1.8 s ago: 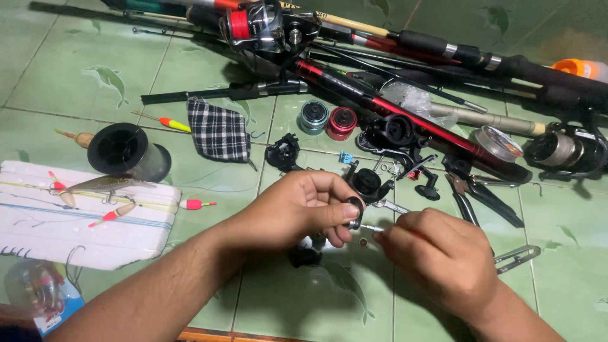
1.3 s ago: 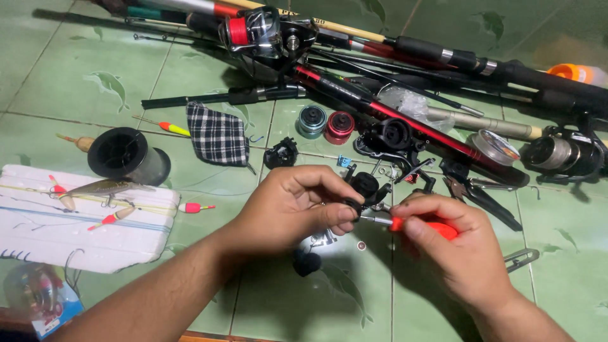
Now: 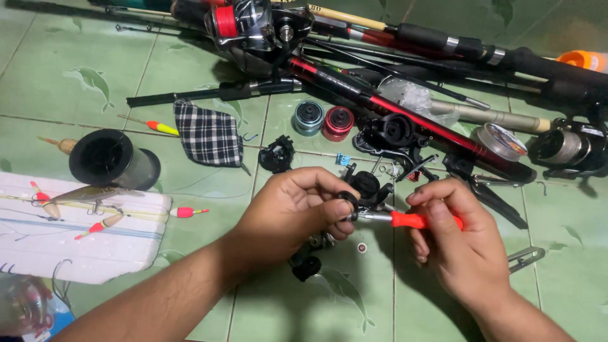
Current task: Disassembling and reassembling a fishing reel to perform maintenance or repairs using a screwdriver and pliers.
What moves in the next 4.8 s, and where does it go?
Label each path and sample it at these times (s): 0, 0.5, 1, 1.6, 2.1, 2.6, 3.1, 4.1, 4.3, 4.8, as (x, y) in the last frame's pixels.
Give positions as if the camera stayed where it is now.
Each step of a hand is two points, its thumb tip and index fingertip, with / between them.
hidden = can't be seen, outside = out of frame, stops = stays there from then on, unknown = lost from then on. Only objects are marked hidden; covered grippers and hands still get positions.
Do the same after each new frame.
red-handled screwdriver: (409, 219) (404, 223) (408, 215) (405, 219) (406, 217) (401, 220) (400, 222) (409, 246) (412, 245) (394, 256)
black teardrop-shaped bail arm: (349, 203) (349, 202) (353, 207) (350, 206) (348, 202) (347, 204) (346, 201) (359, 220) (360, 221) (342, 213)
small black bail end cap: (306, 268) (305, 266) (307, 272) (304, 267) (305, 265) (306, 265) (306, 267) (325, 282) (317, 283) (287, 261)
left hand: (343, 210)/(351, 200) (340, 207)/(349, 197) (345, 213)/(353, 203) (342, 208)/(349, 199) (340, 205)/(350, 196) (339, 206)/(347, 197) (339, 205)/(346, 197) (351, 229)/(361, 215) (350, 228)/(362, 215) (334, 222)/(345, 207)
right hand: (433, 204)/(414, 202) (446, 214)/(413, 203) (429, 210)/(414, 204) (437, 209)/(417, 198) (418, 234)/(416, 203) (396, 230)/(389, 215) (395, 234)/(396, 216) (377, 240)/(370, 230) (378, 240)/(373, 227) (370, 253)/(366, 240)

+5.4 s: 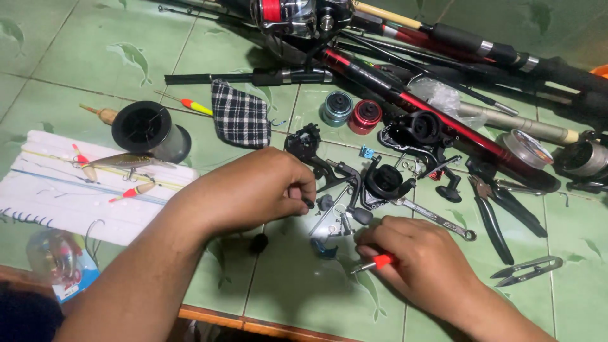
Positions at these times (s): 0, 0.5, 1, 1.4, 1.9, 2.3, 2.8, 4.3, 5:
red-handled screwdriver: (383, 260) (384, 259) (383, 257) (383, 258) (383, 257) (395, 257) (407, 301) (477, 232) (402, 247)
curved metal bail wire: hidden hidden (244, 224) (242, 223) (272, 186) (270, 225) (319, 251) (406, 221) hidden
black teardrop-shaped bail arm: (309, 202) (320, 202) (307, 175) (298, 177) (303, 174) stops
small black bail end cap: (258, 243) (267, 239) (253, 227) (251, 227) (252, 227) (299, 243) (355, 272) (428, 223) (367, 230)
left hand: (295, 212)/(301, 207) (307, 214)/(315, 210) (299, 187)/(299, 183) (290, 184)/(294, 176) (258, 194)/(264, 184) (280, 202)/(285, 205) (338, 212)/(338, 211) (379, 224)/(405, 207) (352, 167)/(360, 150)
right hand: (365, 252)/(366, 245) (366, 249)/(368, 244) (366, 250)/(364, 244) (362, 251)/(364, 243) (363, 250)/(364, 238) (365, 248)/(367, 241) (356, 288)/(362, 257) (442, 225)/(439, 243) (393, 248)/(378, 236)

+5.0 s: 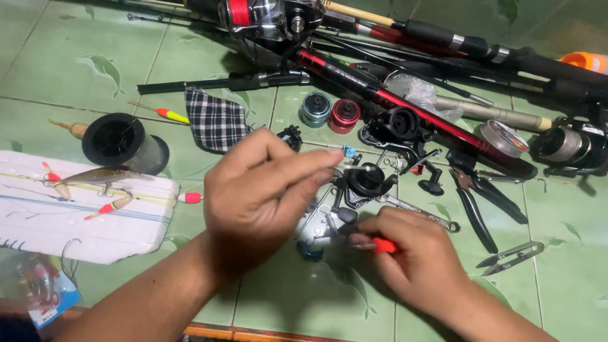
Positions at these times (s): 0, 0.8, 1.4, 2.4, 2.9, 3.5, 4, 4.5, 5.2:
red-handled screwdriver: (384, 245) (398, 240) (425, 227) (434, 229) (441, 234) (397, 300) outside (360, 244) (366, 210)
curved metal bail wire: hidden hidden (351, 174) (379, 213) (380, 224) (348, 184) (295, 208) (251, 228) (273, 218)
small black bail end cap: (349, 230) (351, 213) (381, 201) (391, 218) (394, 223) hidden hidden (321, 224) (317, 212)
left hand: (328, 169)/(333, 152) (340, 172)/(349, 153) (362, 202)/(367, 198) (362, 217)/(377, 207) (368, 229)/(382, 217) (340, 181)/(343, 175) (327, 174)/(330, 166) (273, 188)/(267, 190) (284, 178)/(274, 174)
right hand: (375, 247)/(360, 235) (359, 229)/(368, 194) (384, 222)/(377, 190) (394, 233)/(383, 215) (403, 237)/(398, 230) (360, 338)/(362, 278) (308, 329)/(298, 308) (344, 239)/(333, 220) (345, 202)/(344, 189)

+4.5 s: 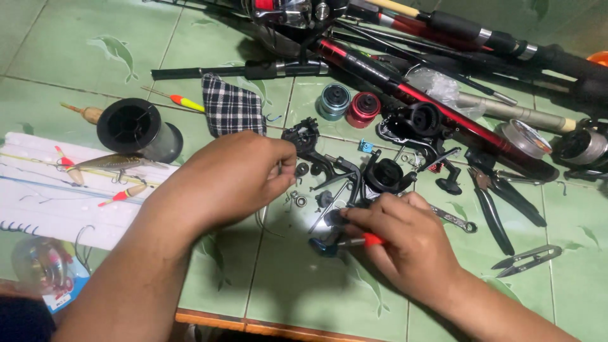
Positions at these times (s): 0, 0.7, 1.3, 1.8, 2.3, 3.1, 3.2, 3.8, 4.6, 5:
red-handled screwdriver: (372, 239) (379, 203) (368, 170) (368, 196) (363, 202) (371, 212) (370, 213) (350, 208) (341, 206) (336, 219)
curved metal bail wire: (259, 219) (281, 208) stops
left hand: (284, 178)/(277, 181) (295, 169)/(285, 165) (307, 122)/(306, 116) (297, 113)/(306, 110) (296, 117)/(305, 117) (283, 125)/(301, 112) (284, 125)/(301, 114) (284, 126)/(304, 114) (288, 127)/(305, 117) (290, 127)/(309, 113)
right hand: (356, 233)/(346, 214) (359, 196)/(358, 181) (381, 174)/(379, 154) (385, 194)/(385, 184) (373, 200)/(375, 191) (377, 215)/(387, 212) (377, 213)/(389, 211) (368, 215)/(373, 212) (366, 213)/(362, 204) (357, 225)/(361, 217)

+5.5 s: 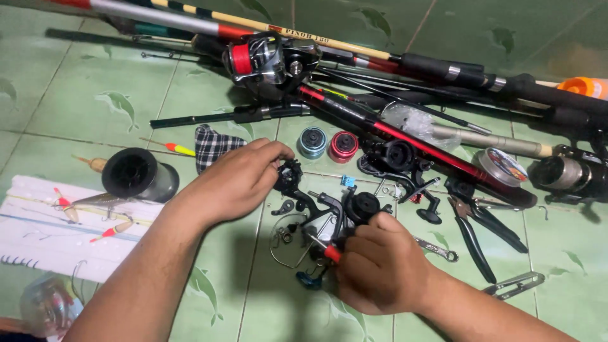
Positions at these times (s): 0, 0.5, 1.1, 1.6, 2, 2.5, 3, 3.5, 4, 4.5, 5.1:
red-handled screwdriver: (333, 254) (318, 255) (333, 252) stops
black reel rotor: (399, 155) (399, 155) (399, 155) (399, 155) (399, 155) (399, 155) (399, 155) (399, 155) (406, 160) (463, 152) (415, 179)
left hand: (267, 171)/(286, 156) (272, 158)/(279, 164) (288, 167)/(278, 157) (300, 174)/(291, 160) (299, 178)/(292, 161) (300, 178)/(295, 161) (298, 180)/(298, 161) (298, 178)/(300, 160) (306, 177)/(296, 158) stops
right hand: (336, 270)/(348, 273) (319, 269)/(323, 258) (435, 233)/(406, 223) (455, 220)/(450, 220) (409, 226)/(404, 202) (529, 180)/(508, 166) (548, 171)/(533, 163) (525, 174)/(525, 160) (412, 185)/(417, 165) (481, 170)/(479, 160) (432, 199)/(439, 190)

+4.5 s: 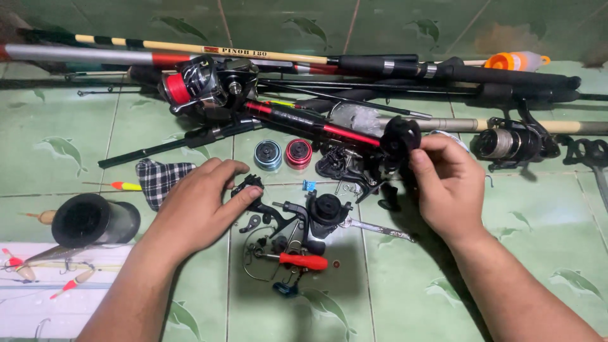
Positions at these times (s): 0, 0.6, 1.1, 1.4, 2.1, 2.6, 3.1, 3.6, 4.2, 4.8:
black reel rotor: (400, 141) (357, 176) (356, 161) (414, 154) (402, 173) (397, 175) stops
black reel rotor: (326, 210) (326, 210) (326, 210) (326, 210) (326, 210) (326, 210) (327, 204) (334, 200) (327, 220) (347, 176)
left hand: (254, 191)/(243, 172) (258, 191)/(246, 174) (258, 189)/(244, 171) (260, 190)/(244, 170) (258, 190)/(243, 170) (244, 181)/(241, 177) (231, 177)/(236, 176) (235, 179)/(239, 174) (325, 286)/(326, 196) (260, 186)/(258, 155)
right hand: (414, 156)/(411, 147) (374, 192)/(377, 183) (378, 172)/(378, 161) (428, 169)/(431, 156) (417, 190)/(421, 178) (359, 215)/(363, 180) (346, 221)/(333, 202) (353, 211)/(347, 204) (340, 254)/(349, 234) (365, 198)/(367, 187)

